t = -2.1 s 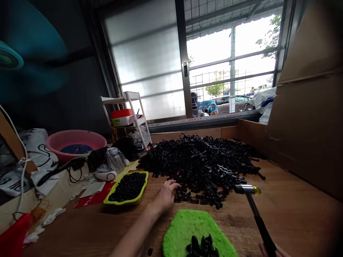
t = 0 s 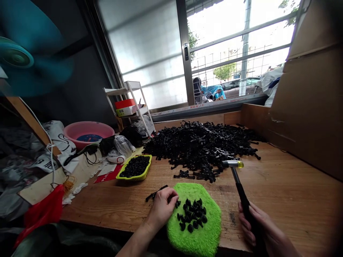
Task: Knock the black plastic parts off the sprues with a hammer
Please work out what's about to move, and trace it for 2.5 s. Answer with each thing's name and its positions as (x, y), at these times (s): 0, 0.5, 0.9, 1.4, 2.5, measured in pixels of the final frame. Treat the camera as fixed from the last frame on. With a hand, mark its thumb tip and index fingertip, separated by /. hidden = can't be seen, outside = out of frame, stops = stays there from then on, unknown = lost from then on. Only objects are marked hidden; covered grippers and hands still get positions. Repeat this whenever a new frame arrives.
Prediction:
left hand: (177, 196)/(178, 202) (175, 201)/(175, 199) (172, 196)/(174, 198) (178, 199)/(184, 202) (186, 191)/(189, 192)

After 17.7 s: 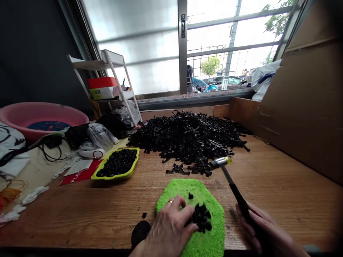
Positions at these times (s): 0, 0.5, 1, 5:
black plastic sprue: (177, 169) (177, 169) (177, 169) (162, 192)
bunch of small black plastic caps: (200, 217) (194, 210) stops
left hand: (193, 225)/(194, 215) (176, 216)/(175, 193) (170, 226)/(175, 231) (164, 191)/(162, 187)
right hand: (247, 209)/(240, 218) (250, 209)/(246, 223) (250, 208)/(253, 232) unknown

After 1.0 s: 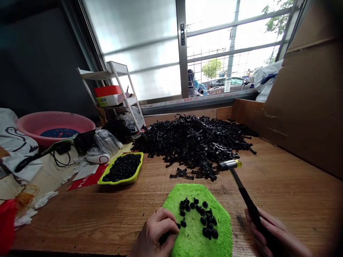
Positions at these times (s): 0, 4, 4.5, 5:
hammer with yellow tip and black handle: (241, 188) hidden hidden (207, 206)
black plastic sprue: (182, 173) (166, 198) stops
left hand: (174, 232)/(180, 238) (169, 196)/(166, 192) (174, 197)/(169, 193) (174, 196)/(168, 193)

